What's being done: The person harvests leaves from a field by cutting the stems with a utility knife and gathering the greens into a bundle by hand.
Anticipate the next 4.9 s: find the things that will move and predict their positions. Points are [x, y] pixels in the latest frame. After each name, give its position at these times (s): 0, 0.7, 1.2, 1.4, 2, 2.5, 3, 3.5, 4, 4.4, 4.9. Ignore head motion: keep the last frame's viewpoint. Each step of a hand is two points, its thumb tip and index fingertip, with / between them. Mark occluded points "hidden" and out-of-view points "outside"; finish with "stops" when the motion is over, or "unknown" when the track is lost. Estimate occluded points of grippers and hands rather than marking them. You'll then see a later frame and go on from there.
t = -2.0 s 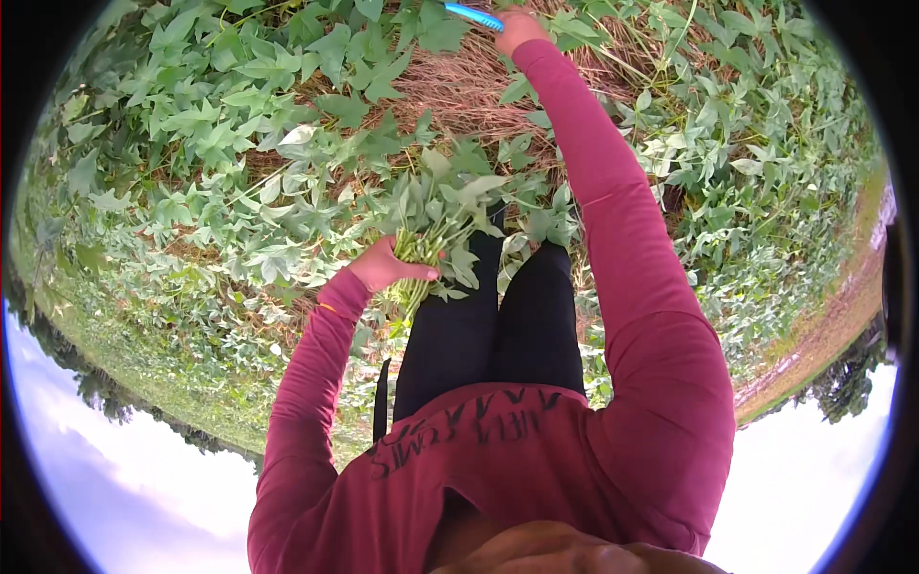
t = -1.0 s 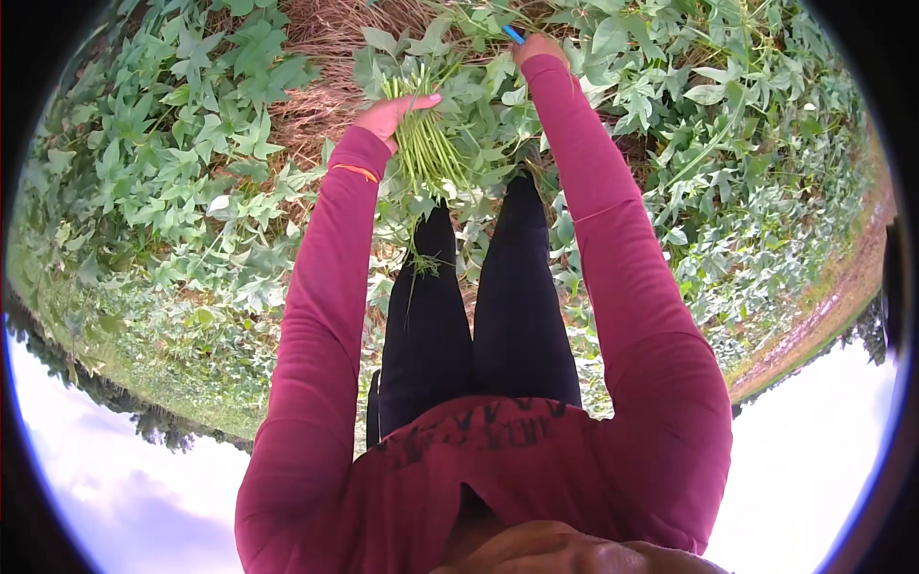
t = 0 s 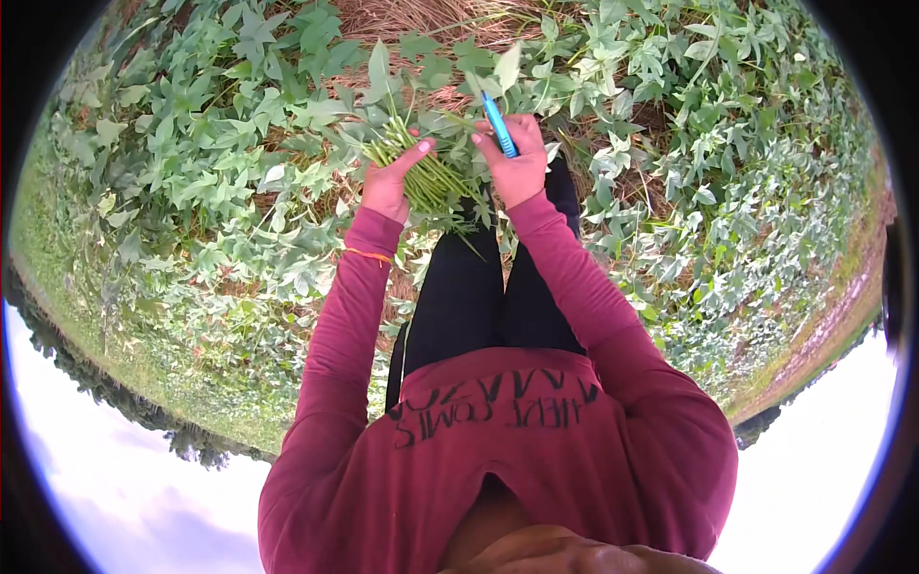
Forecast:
blue utility knife: [497, 122] outside outside [567, 22] [675, 140] [697, 183] [675, 181] [703, 190] [678, 139] [699, 105] [699, 166]
bundle of leafy green stems: [421, 169] [426, 191] [526, 142] [562, 127] [617, 82] [680, 159] [657, 149] [647, 162] [671, 120] [635, 169] [682, 157]
left hand: [419, 148]/[411, 135] [452, 207]/[444, 194] [553, 168]/[538, 159] [581, 155]/[565, 144] [631, 108]/[617, 93] [691, 181]/[671, 164] [680, 161]/[663, 151] [665, 151]/[650, 151] [682, 124]/[677, 108] [631, 177]/[620, 167] [692, 163]/[679, 157]
right hand: [486, 135]/[493, 122] [611, 3]/outside [607, 7]/outside [581, 40]/[578, 36] [681, 163]/[681, 155] [695, 196]/[700, 190] [674, 181]/[668, 192] [702, 184]/[699, 176] [672, 145]/[676, 140] [693, 112]/[696, 104] [695, 181]/[708, 170]

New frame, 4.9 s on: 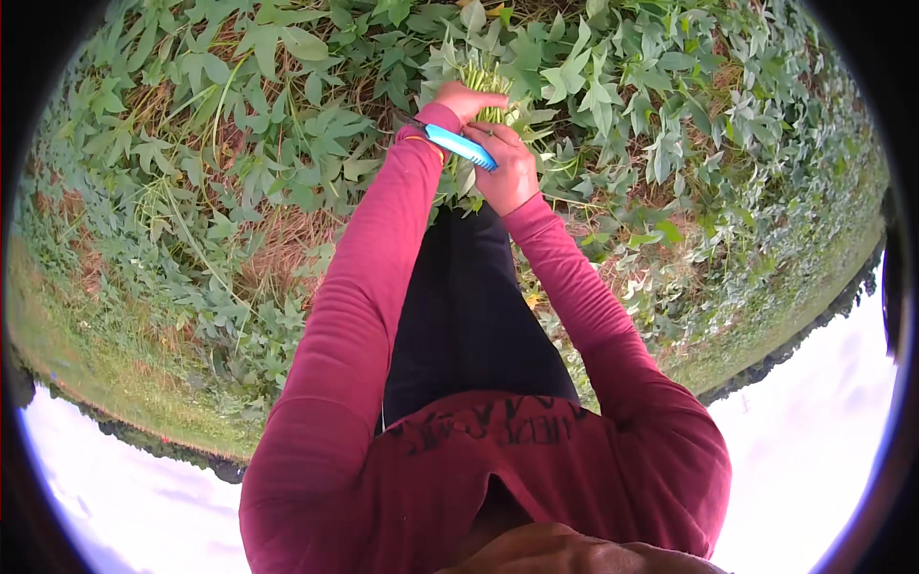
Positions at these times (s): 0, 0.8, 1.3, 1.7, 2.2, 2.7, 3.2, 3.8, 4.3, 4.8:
blue utility knife: [457, 145] [505, 72] [421, 149] [374, 90] [394, 180] [518, 168] [511, 129] [552, 135] [529, 55] [411, 1]
bundle of leafy green stems: [482, 100] [433, 193] [378, 203] [363, 266] [331, 256] [404, 191] [398, 208] [379, 232] [359, 209] [341, 237]
left hand: [496, 93]/[486, 97] [439, 179]/[444, 166] [379, 187]/[371, 174] [379, 294]/[374, 278] [334, 244]/[335, 239] [410, 163]/[418, 162] [397, 177]/[409, 174] [370, 206]/[385, 200] [352, 185]/[355, 175] [358, 244]/[351, 225]
right hand: [484, 152]/[471, 128] [488, 91]/[486, 81] [413, 171]/[417, 158] [389, 101]/[378, 94] [411, 169]/[401, 162] [486, 184]/[486, 173] [505, 141]/[525, 151] [522, 158]/[522, 158] [472, 87]/[479, 70] [392, 34]/[384, 17]

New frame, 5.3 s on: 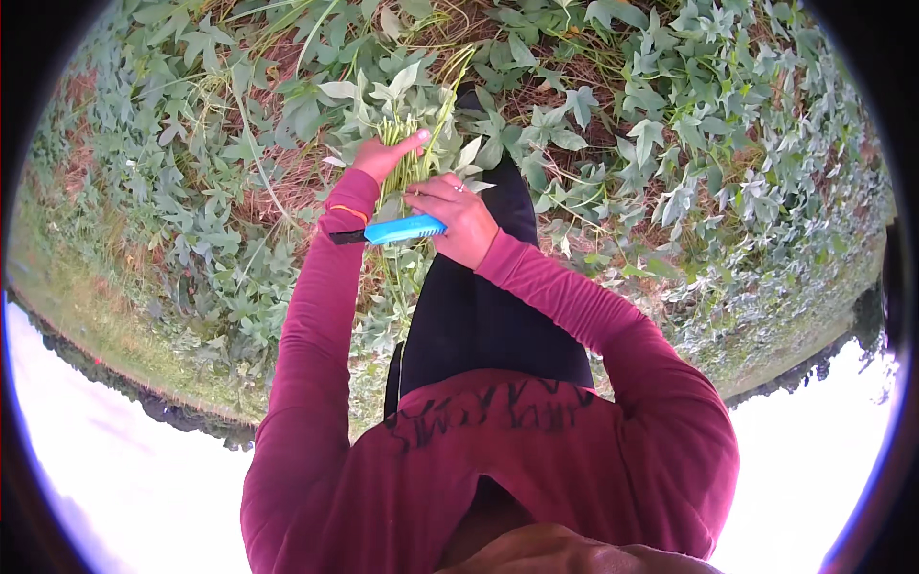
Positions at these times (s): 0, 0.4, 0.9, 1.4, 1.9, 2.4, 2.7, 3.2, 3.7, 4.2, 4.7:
blue utility knife: [396, 230] [479, 100] [475, 89] [440, 135] [682, 59] [674, 156] [649, 128] [663, 129] [403, 246] [266, 276] [365, 189]
bundle of leafy green stems: [402, 155] [411, 190] [427, 187] [405, 121] [461, 123] [564, 143] [559, 146] [514, 190] [311, 263] [265, 333] [290, 334]
left hand: [421, 141]/[413, 146] [424, 191]/[403, 180] [445, 188]/[430, 174] [410, 124]/[410, 109] [484, 113]/[475, 107] [587, 152]/[572, 130] [575, 149]/[568, 131] [530, 213]/[515, 186] [305, 252]/[307, 230] [230, 338]/[232, 312] [231, 346]/[224, 315]
right hand: [435, 219]/[408, 198] [479, 116]/[507, 120] [453, 111]/[453, 98] [450, 132]/[443, 121] [675, 72]/[679, 58] [665, 164]/[665, 178] [650, 139]/[647, 143] [641, 138]/[638, 116] [447, 241]/[442, 239] [275, 323]/[252, 315] [345, 271]/[317, 250]

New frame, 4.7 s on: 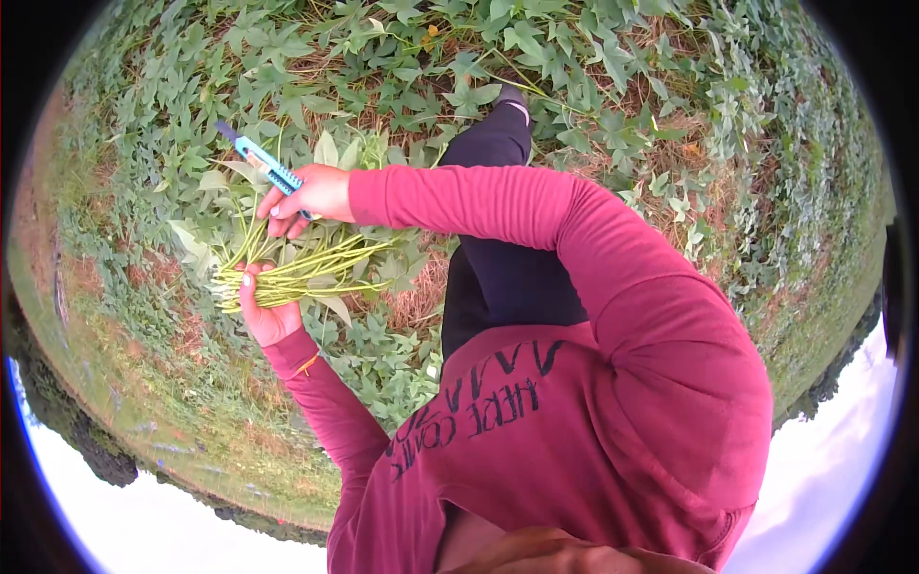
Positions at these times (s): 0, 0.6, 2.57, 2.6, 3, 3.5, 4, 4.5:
blue utility knife: [266, 165] [512, 54] outside outside outside [424, 2] [394, 35] [404, 10]
bundle of leafy green stems: [287, 277] [418, 87] [472, 71] [474, 70] [416, 47] [371, 55] [411, 42] [417, 92]
left hand: [245, 279]/[242, 265] [424, 81]/[411, 79] [434, 47]/[447, 53] [438, 45]/[451, 50] [418, 30]/[410, 30] [383, 42]/[372, 40] [392, 30]/[406, 34] [384, 91]/[391, 87]
right hand: [280, 207]/[268, 206] [530, 62]/[521, 51] outside outside outside [432, 10]/[421, 1] [425, 28]/[401, 13] [410, 14]/[426, 11]

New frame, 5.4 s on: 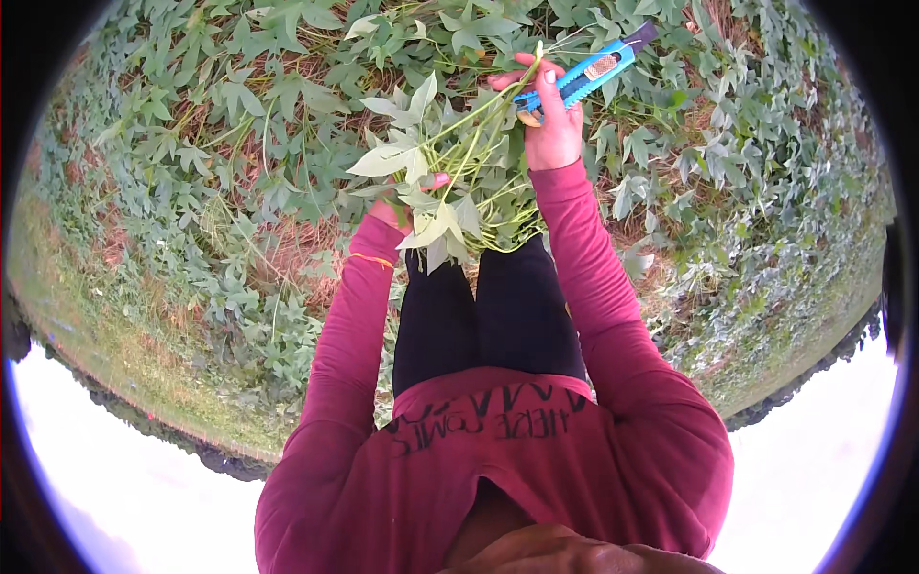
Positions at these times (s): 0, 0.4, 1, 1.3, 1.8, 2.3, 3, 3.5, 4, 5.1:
blue utility knife: [589, 75] [577, 27] [392, 57] [391, 76] [362, 91] [423, 107] [579, 62] outside [618, 34] outside
bundle of leafy green stems: [438, 204] [420, 166] [356, 196] [385, 214] [383, 213] [345, 211] [463, 87] [471, 116] [463, 126] [339, 43]
left hand: [432, 179]/[435, 172] [410, 148]/[411, 142] [356, 187]/[346, 177] [389, 208]/[384, 196] [381, 210]/[376, 201] [328, 191]/[337, 188] [475, 68]/[465, 50] [490, 140]/[469, 121] [476, 116]/[464, 114] [349, 40]/[338, 39]
right hand: [537, 72]/[516, 59] [579, 42]/[577, 25] [414, 67]/[395, 57] [438, 61]/[424, 54] [388, 83]/[384, 78] [439, 117]/[429, 101] [556, 69]/[559, 60] outside [618, 41]/[615, 26] outside

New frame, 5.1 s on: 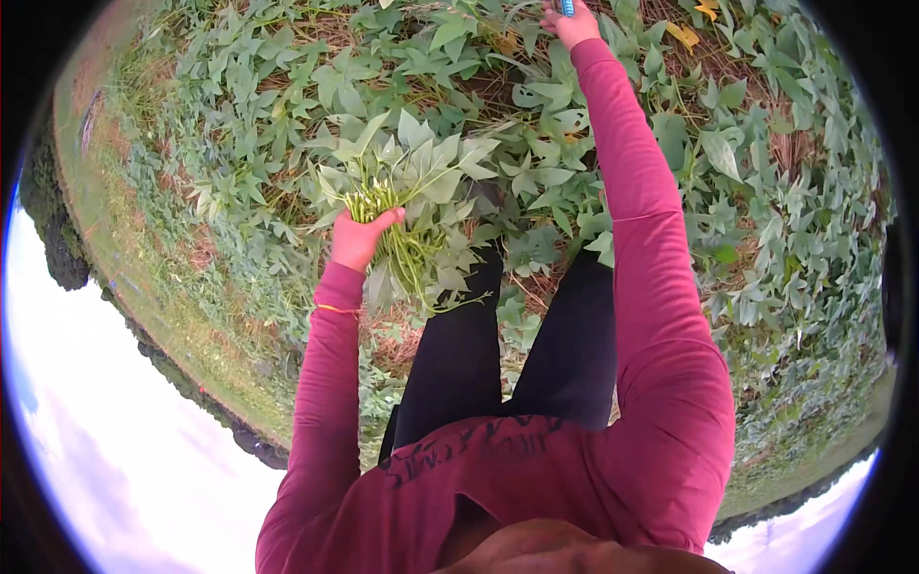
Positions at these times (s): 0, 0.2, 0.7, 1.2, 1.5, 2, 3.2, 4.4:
blue utility knife: [566, 6] [495, 175] [534, 141] [508, 138] [589, 111] [348, 209] hidden [423, 106]
bundle of leafy green stems: [391, 212] [393, 186] [453, 205] [446, 211] [379, 199] [319, 198] [436, 183] [375, 251]
left hand: [398, 213]/[391, 203] [399, 169]/[398, 173] [473, 188]/[467, 187] [461, 209]/[458, 192] [380, 183]/[381, 171] [324, 201]/[324, 184] [436, 164]/[436, 168] [370, 233]/[372, 223]
right hand: [542, 22]/[540, 11] [500, 178]/[488, 158] [530, 155]/[550, 163] [486, 155]/[490, 154] [538, 132]/[542, 124] [368, 208]/[352, 197] [505, 115]/[522, 112] [429, 139]/[424, 126]

